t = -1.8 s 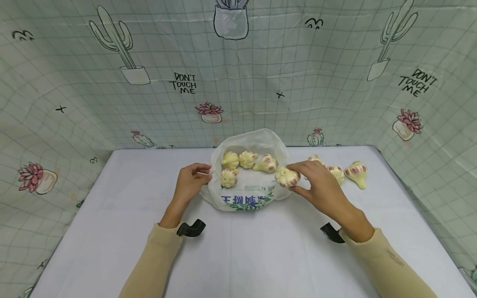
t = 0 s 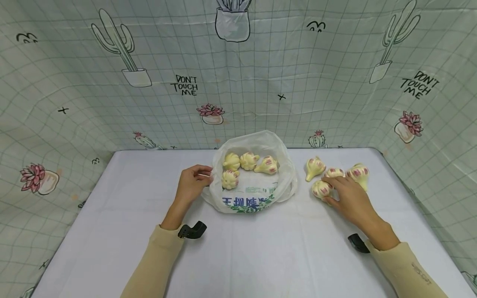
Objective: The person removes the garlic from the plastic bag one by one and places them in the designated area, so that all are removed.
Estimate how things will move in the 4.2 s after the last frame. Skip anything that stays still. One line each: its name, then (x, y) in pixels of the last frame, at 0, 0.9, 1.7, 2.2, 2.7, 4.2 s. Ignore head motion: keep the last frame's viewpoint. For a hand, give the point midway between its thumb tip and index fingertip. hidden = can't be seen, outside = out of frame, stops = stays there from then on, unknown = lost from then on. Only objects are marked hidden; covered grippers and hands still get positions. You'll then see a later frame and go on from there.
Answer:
right hand: (324, 188) (321, 184) (289, 172) (273, 170) (266, 168) (270, 168)

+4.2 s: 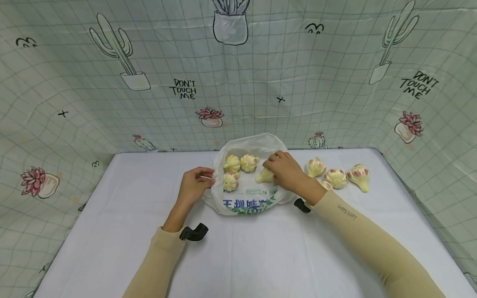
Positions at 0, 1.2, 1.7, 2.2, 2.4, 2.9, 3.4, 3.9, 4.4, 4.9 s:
long-stemmed garlic bulb: (267, 175) (288, 179) (310, 180) (332, 183) (338, 184) (351, 189) (355, 194) (350, 196) (346, 195) (344, 192)
right hand: (270, 170) (291, 179) (314, 181) (334, 185) (342, 187) (355, 192) (358, 194) (354, 194) (348, 192) (343, 189)

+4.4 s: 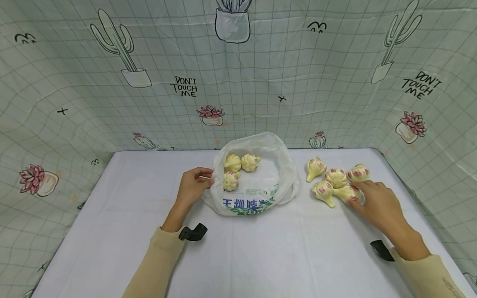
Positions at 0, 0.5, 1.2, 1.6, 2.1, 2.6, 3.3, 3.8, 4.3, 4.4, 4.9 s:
right hand: (349, 192) (343, 189) (345, 187) (329, 184) (307, 183) (286, 181) (257, 183) (244, 181) (238, 181) (238, 181) (234, 182)

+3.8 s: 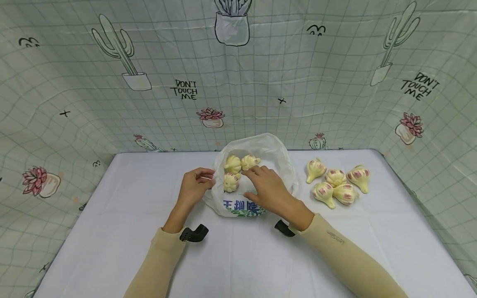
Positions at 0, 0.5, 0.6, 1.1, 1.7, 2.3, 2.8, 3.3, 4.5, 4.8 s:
purple-streaked garlic bulb: (231, 182) (231, 182) (231, 182) (230, 183) (231, 185) (231, 192) (232, 192) (247, 184) (310, 183) (323, 186)
right hand: (244, 183) (239, 182) (238, 182) (234, 183) (233, 186) (234, 191) (237, 190) (252, 184) (314, 184) (328, 188)

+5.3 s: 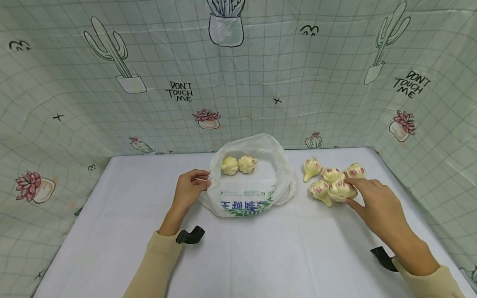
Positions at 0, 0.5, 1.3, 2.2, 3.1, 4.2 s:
purple-streaked garlic bulb: (341, 190) (360, 192) (368, 197) stops
right hand: (346, 191) (363, 194) (371, 198) (368, 197) (373, 193) (338, 182)

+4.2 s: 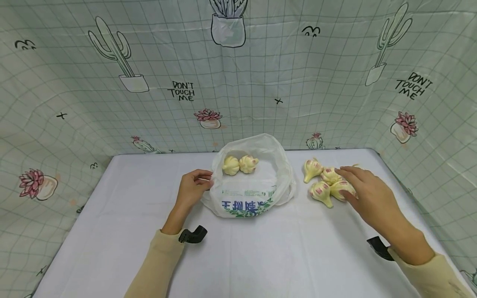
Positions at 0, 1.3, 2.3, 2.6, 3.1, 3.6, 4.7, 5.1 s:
purple-streaked garlic bulb: (248, 165) (248, 165) (248, 165) (248, 165) (247, 165) (246, 165) (249, 179) (252, 175)
right hand: (338, 183) (284, 174) (256, 169) (254, 168) (254, 165) (250, 163) (251, 178) (254, 175)

